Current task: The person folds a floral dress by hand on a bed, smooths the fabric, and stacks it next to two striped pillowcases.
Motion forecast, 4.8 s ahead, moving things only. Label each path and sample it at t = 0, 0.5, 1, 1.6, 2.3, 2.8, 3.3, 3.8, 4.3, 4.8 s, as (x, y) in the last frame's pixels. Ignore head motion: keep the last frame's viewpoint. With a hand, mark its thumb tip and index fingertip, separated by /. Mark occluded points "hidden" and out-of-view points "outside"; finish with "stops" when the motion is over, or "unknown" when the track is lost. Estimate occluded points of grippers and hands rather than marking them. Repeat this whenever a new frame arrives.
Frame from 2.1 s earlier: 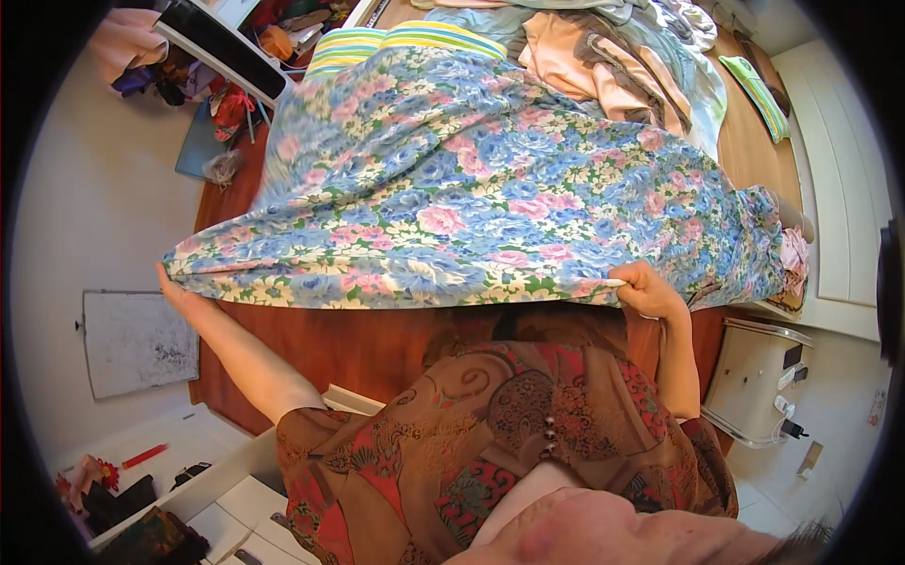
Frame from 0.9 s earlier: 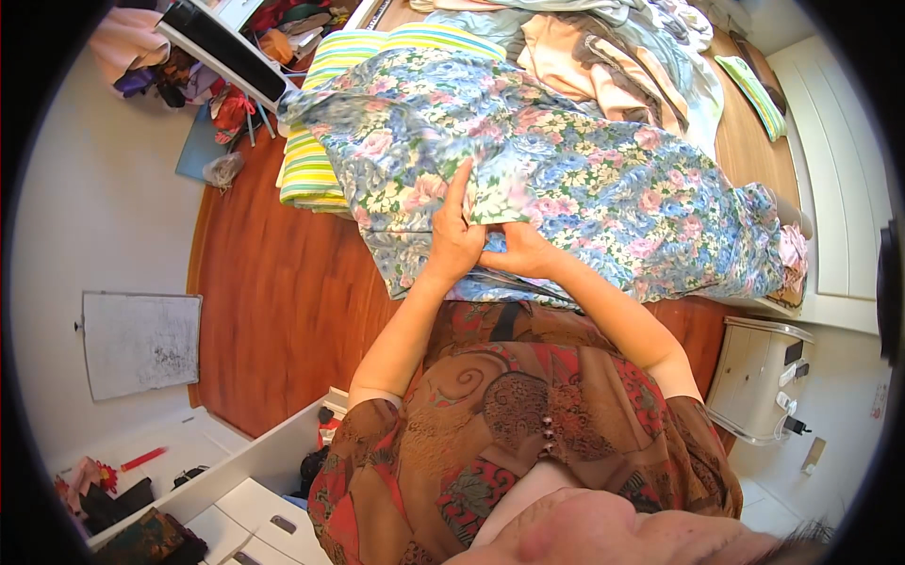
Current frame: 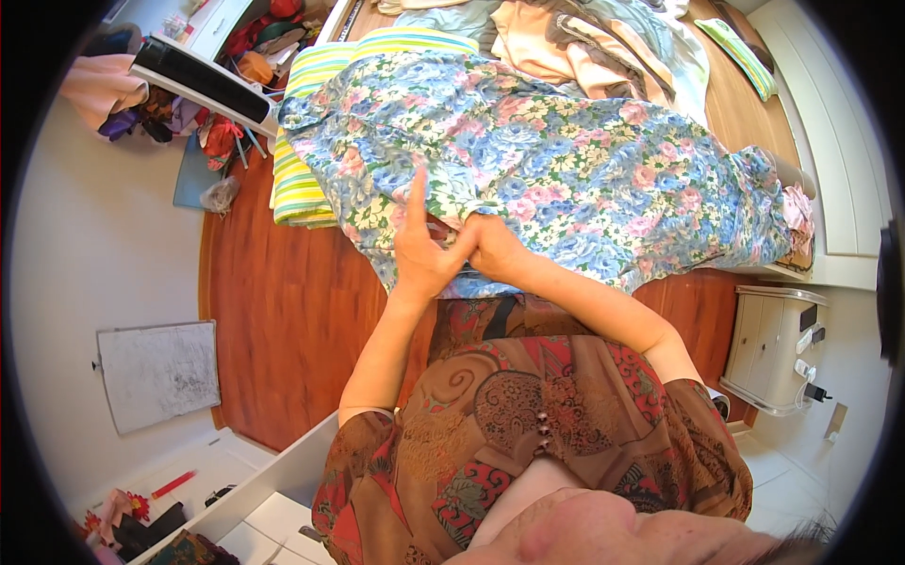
blue floral dress: (516, 169) (518, 172) (525, 173) (549, 181) (541, 180) (541, 183) (517, 180) (510, 182) (507, 160) (504, 151)
left hand: (478, 223)/(437, 172) (477, 203)/(443, 145) (474, 260)/(486, 233) (454, 248)/(476, 249) (398, 238)/(448, 231) (431, 234)/(453, 225) (101, 388)/(95, 336) (163, 256)/(177, 238) (350, 96)/(331, 97) (393, 102)/(380, 62)
right hand: (455, 239)/(449, 228) (471, 221)/(452, 211) (599, 209)/(579, 195) (479, 281)/(463, 253) (488, 243)/(471, 224) (463, 275)/(445, 255) (508, 233)/(499, 234) (560, 209)/(553, 209) (540, 103)/(535, 95) (494, 83)/(491, 81)

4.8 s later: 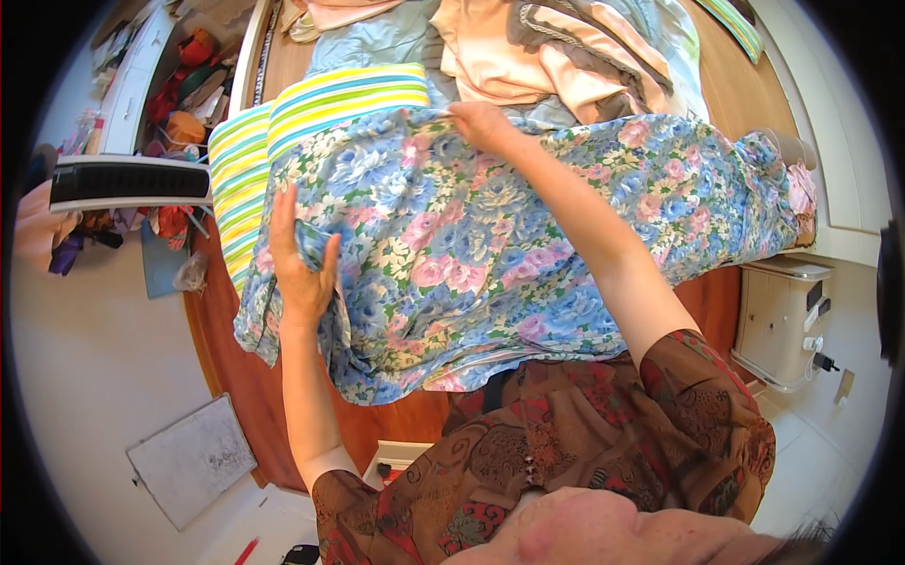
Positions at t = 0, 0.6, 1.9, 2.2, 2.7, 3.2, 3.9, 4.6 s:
blue floral dress: (488, 240) (520, 263) (498, 291) (455, 300) (436, 307) (466, 327) (457, 346) (474, 339)
left hand: (333, 232)/(295, 191) (374, 214)/(359, 224) (264, 347)/(243, 337) (260, 405)/(262, 392) (312, 364)/(320, 345) (333, 372)/(344, 350) (300, 467)/(305, 435) (304, 442)/(308, 414)
right hand: (452, 125)/(448, 121) (528, 159)/(515, 150) (555, 164)/(546, 145) (420, 141)/(427, 111) (406, 257)/(405, 236) (441, 315)/(448, 296) (535, 303)/(523, 294) (358, 267)/(368, 255)

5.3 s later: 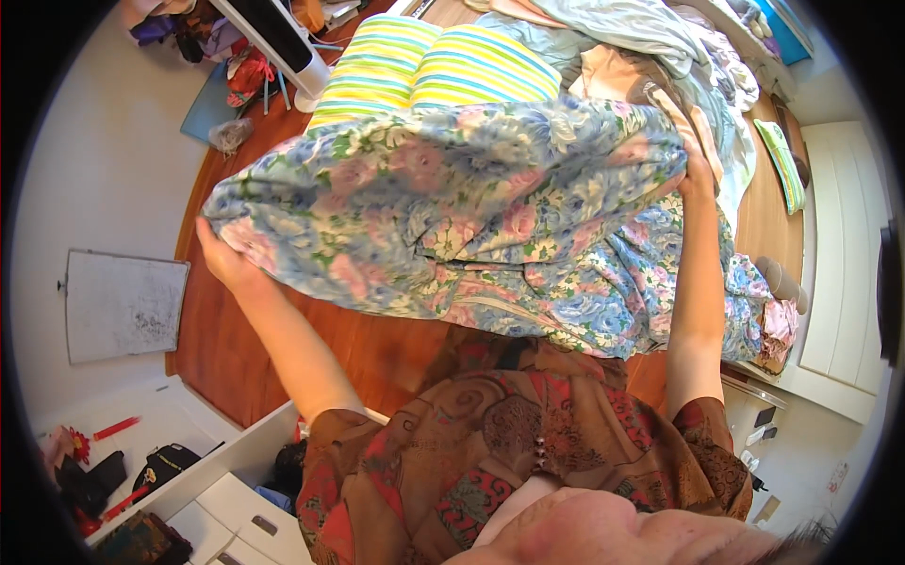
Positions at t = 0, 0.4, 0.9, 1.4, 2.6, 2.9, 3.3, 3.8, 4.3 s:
blue floral dress: (509, 226) (500, 224) (521, 254) (541, 266) (536, 266) (540, 265) (565, 268) (577, 268) (577, 281)
left hand: (210, 212)/(232, 198) (206, 194)/(224, 191) (283, 177)/(297, 174) (343, 209)/(349, 202) (276, 193)/(291, 199) (290, 182)/(307, 179) (287, 192)/(292, 189) (289, 187)/(297, 189) (282, 190)/(288, 193)
right hand: (685, 138)/(674, 134) (708, 134)/(699, 127) (685, 155)/(674, 153) (677, 194)/(672, 192) (673, 210)/(664, 207) (690, 212)/(681, 208) (696, 225)/(690, 217) (657, 255)/(652, 243) (538, 235)/(530, 223)

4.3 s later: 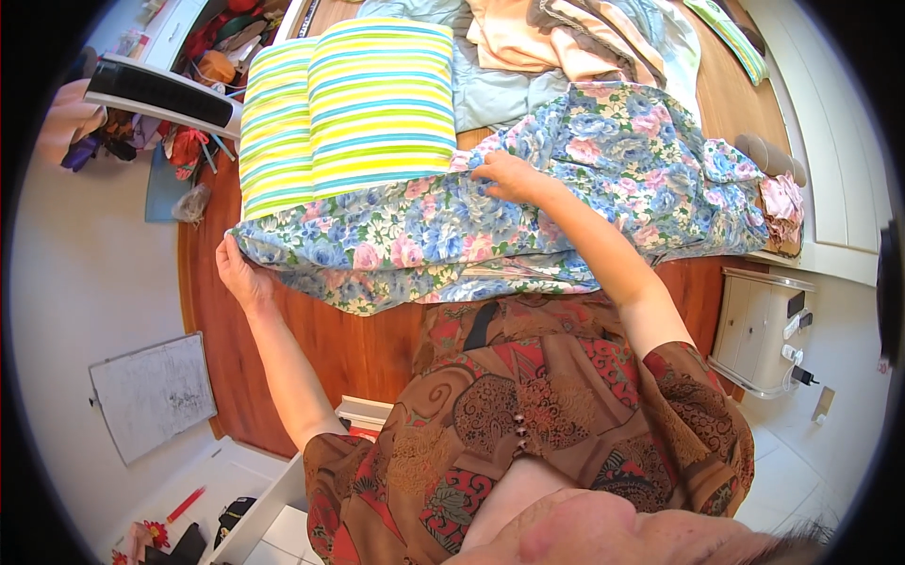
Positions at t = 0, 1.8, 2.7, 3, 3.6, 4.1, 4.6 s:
blue floral dress: (537, 226) (527, 234) (530, 226) (532, 222) (518, 223) (517, 219) (586, 220)
left hand: (226, 236)/(233, 236) (210, 243)/(214, 241) (181, 246)/(191, 245) (243, 205)/(246, 208) (237, 194)/(242, 197) (231, 183)/(241, 178) (434, 226)/(425, 225)
right hand: (488, 188)/(477, 179) (549, 230)/(536, 221) (601, 184)/(601, 188) (617, 176)/(620, 182) (649, 198)/(659, 203) (651, 195)/(655, 198) (457, 182)/(441, 189)

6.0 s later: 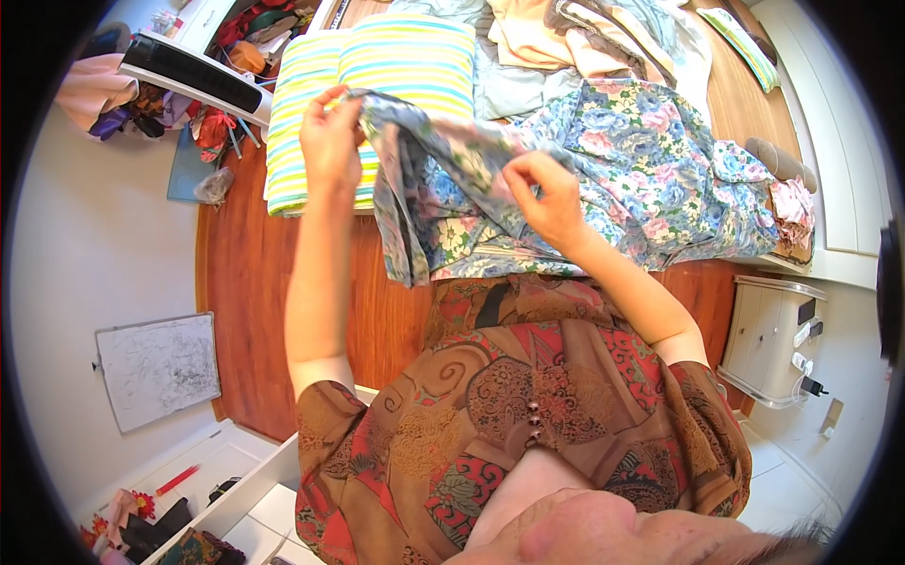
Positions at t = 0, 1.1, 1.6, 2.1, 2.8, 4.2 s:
blue floral dress: (587, 191) (536, 203) (519, 196) (528, 201) (531, 202) (553, 189)
left hand: (357, 99)/(343, 89) (191, 174)/(197, 168) (190, 196)/(193, 190) (228, 173)/(226, 164) (217, 177)/(219, 172) (191, 198)/(194, 194)
right hand: (508, 176)/(509, 170) (632, 285)/(627, 262) (582, 141)/(571, 141) (630, 173)/(634, 159) (548, 260)/(552, 241) (598, 173)/(596, 168)

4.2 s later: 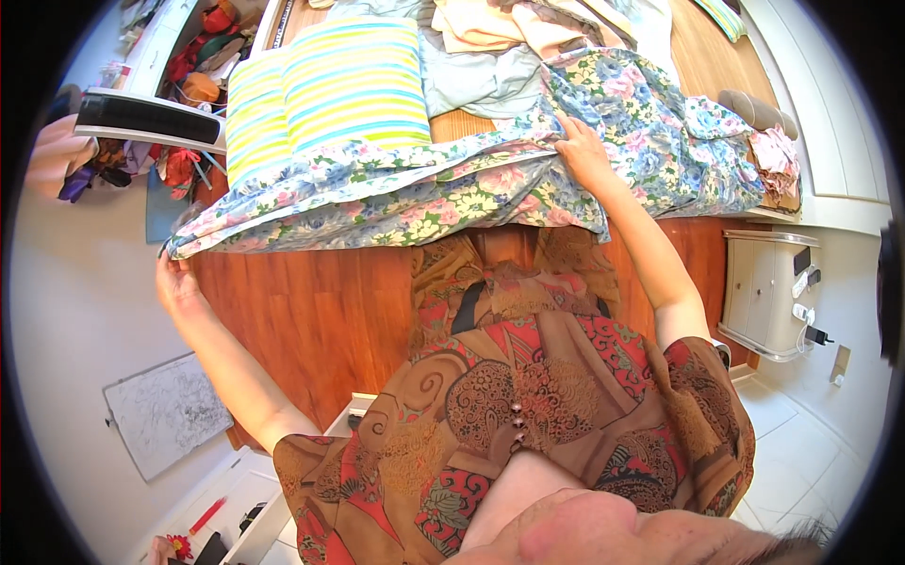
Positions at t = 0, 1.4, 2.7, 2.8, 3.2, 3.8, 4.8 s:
blue floral dress: (516, 177) (494, 214) (585, 207) (579, 201) (562, 186) (542, 193) (538, 205)
left hand: (163, 250)/(166, 245) (235, 143)/(216, 133) (441, 186)/(438, 175) (393, 176)/(384, 167) (323, 205)/(315, 200) (270, 208)/(267, 205) (277, 196)/(276, 197)
right hand: (562, 151)/(559, 146) (576, 224)/(578, 225) (585, 236)/(588, 223) (583, 232)/(586, 218) (586, 228)/(588, 206) (571, 214)/(563, 211) (617, 258)/(623, 241)

